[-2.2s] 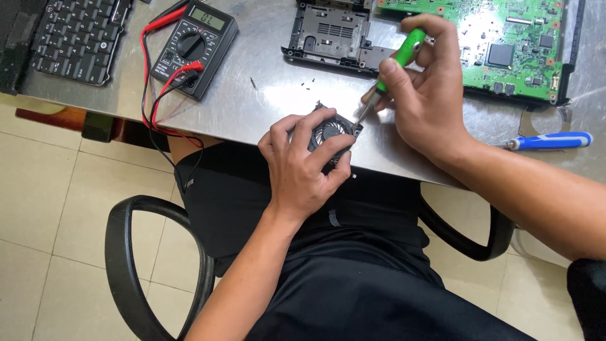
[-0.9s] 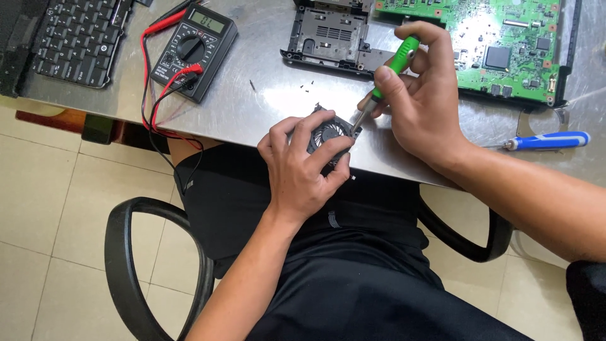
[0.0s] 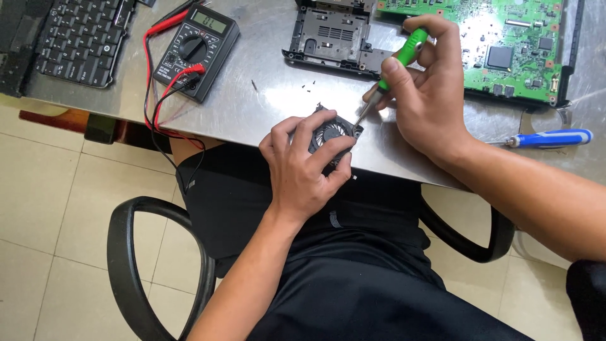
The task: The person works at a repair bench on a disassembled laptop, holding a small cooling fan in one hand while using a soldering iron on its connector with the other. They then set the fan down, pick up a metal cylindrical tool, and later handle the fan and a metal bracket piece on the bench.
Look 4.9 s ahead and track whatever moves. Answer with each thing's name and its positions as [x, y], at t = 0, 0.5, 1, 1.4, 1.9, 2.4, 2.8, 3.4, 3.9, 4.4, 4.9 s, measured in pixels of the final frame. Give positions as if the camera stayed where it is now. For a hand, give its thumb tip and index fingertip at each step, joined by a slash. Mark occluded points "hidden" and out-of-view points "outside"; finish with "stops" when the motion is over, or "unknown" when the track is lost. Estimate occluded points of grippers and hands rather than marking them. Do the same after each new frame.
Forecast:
black laptop cooling fan: [331, 138] [331, 138] [331, 137] [320, 142] [321, 146] [327, 148] [331, 144] [328, 143] [331, 130] [332, 114] [332, 107]
green-handled screwdriver: [393, 72] [393, 72] [418, 53] [422, 52] [413, 61] [372, 94] [383, 68] [401, 72] [421, 42] [457, 100] [417, 201]
left hand: [347, 153]/[351, 143] [346, 154]/[351, 144] [347, 155]/[341, 137] [335, 156]/[289, 174] [335, 156]/[300, 180] [348, 160]/[295, 183] [345, 161]/[295, 179] [340, 160]/[289, 168] [333, 157]/[331, 111] [336, 136]/[344, 128] [336, 110]/[347, 118]
right hand: [387, 59]/[407, 31] [386, 59]/[407, 30] [419, 34]/[444, 6] [421, 35]/outside [408, 45]/[433, 8] [346, 152]/[354, 132] [369, 89]/[381, 111] [364, 94]/[360, 85] [422, 32]/outside [467, 97]/[470, 71] [406, 189]/[400, 173]

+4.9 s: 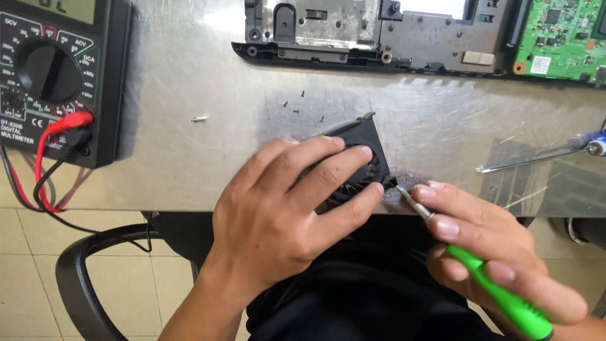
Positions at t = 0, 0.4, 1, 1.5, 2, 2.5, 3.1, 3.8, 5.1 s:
green-handled screwdriver: [466, 258] [446, 263] [441, 266] stops
left hand: [356, 176]/[376, 188] [359, 176]/[377, 186] [360, 182]/[383, 188] [361, 186]/[385, 189] [359, 190]/[385, 191] [361, 192]/[384, 193] stops
right hand: [446, 229]/[440, 215] [432, 268]/[420, 232] [422, 264]/[411, 231] [454, 271]/[410, 233] [452, 270]/[409, 234] [449, 273]/[405, 236] [451, 274]/[406, 237] [453, 274]/[407, 239] [452, 265]/[413, 236]

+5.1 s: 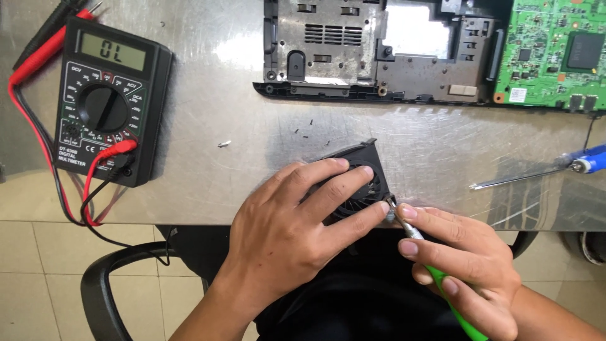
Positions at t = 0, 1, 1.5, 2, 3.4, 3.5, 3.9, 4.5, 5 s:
black laptop cooling fan: [348, 187] [347, 188] [347, 189] [347, 190] [372, 215] [368, 211] [344, 225] [320, 226] [315, 207]
green-handled screwdriver: [437, 276] [432, 278] [433, 278] [430, 278] [443, 164] stops
white and grey cleaning brush: hidden hidden hidden hidden outside outside outside outside [470, 322]
left hand: [361, 207]/[382, 205] [358, 211]/[378, 209] [360, 211]/[378, 209] [358, 213]/[380, 209] [377, 246]/[373, 179] [379, 241]/[363, 166] [360, 244]/[331, 190] [341, 244]/[316, 194] [335, 233]/[313, 179]
right hand: [448, 272]/[412, 246] [445, 282]/[403, 251] [446, 283]/[404, 251] [445, 282]/[401, 252] outside outside outside outside [451, 274]/[459, 271]

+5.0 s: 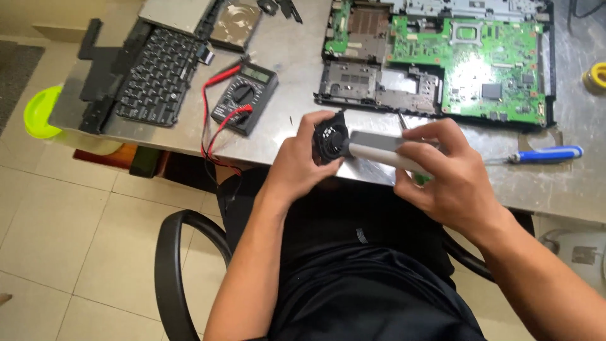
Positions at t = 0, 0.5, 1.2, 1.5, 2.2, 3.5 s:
white and grey cleaning brush: [396, 152] [397, 162] [396, 162] [397, 157] [414, 149] [408, 155]
left hand: [340, 164]/[331, 117] [344, 167]/[334, 122] [341, 168]/[335, 121] [345, 167]/[335, 121] [344, 166]/[336, 118] [346, 166]/[343, 113]
right hand: [400, 166]/[399, 151] [397, 178]/[399, 164] [396, 175]/[399, 155] [403, 170]/[406, 150] [406, 161]/[411, 150] [396, 162]/[402, 152]

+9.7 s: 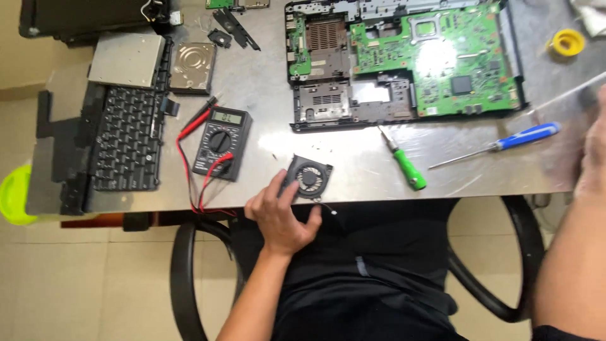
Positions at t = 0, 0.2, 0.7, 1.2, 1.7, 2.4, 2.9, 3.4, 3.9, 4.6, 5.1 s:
black laptop cooling fan: [308, 178] [312, 182] [304, 193] [345, 231] [384, 256] [404, 265] [403, 259] [375, 250] [353, 211] [377, 172] [380, 173]
left hand: [317, 206]/[295, 183] [327, 207]/[305, 187] [324, 212]/[287, 198] [307, 232]/[336, 189] [385, 314]/[364, 224] [445, 328]/[403, 225] [431, 313]/[401, 221] [344, 301]/[378, 202] [373, 232]/[341, 187] [367, 201]/[356, 151] [368, 199]/[362, 160]
right hand: [603, 86]/[594, 79] outside [449, 174]/[462, 159] [379, 245]/[394, 201] [399, 244]/[408, 241] [458, 281]/[445, 242] [493, 337]/[448, 320] [528, 253]/[512, 227] [373, 233]/[372, 206] [394, 193]/[392, 167] [449, 128]/[453, 94]

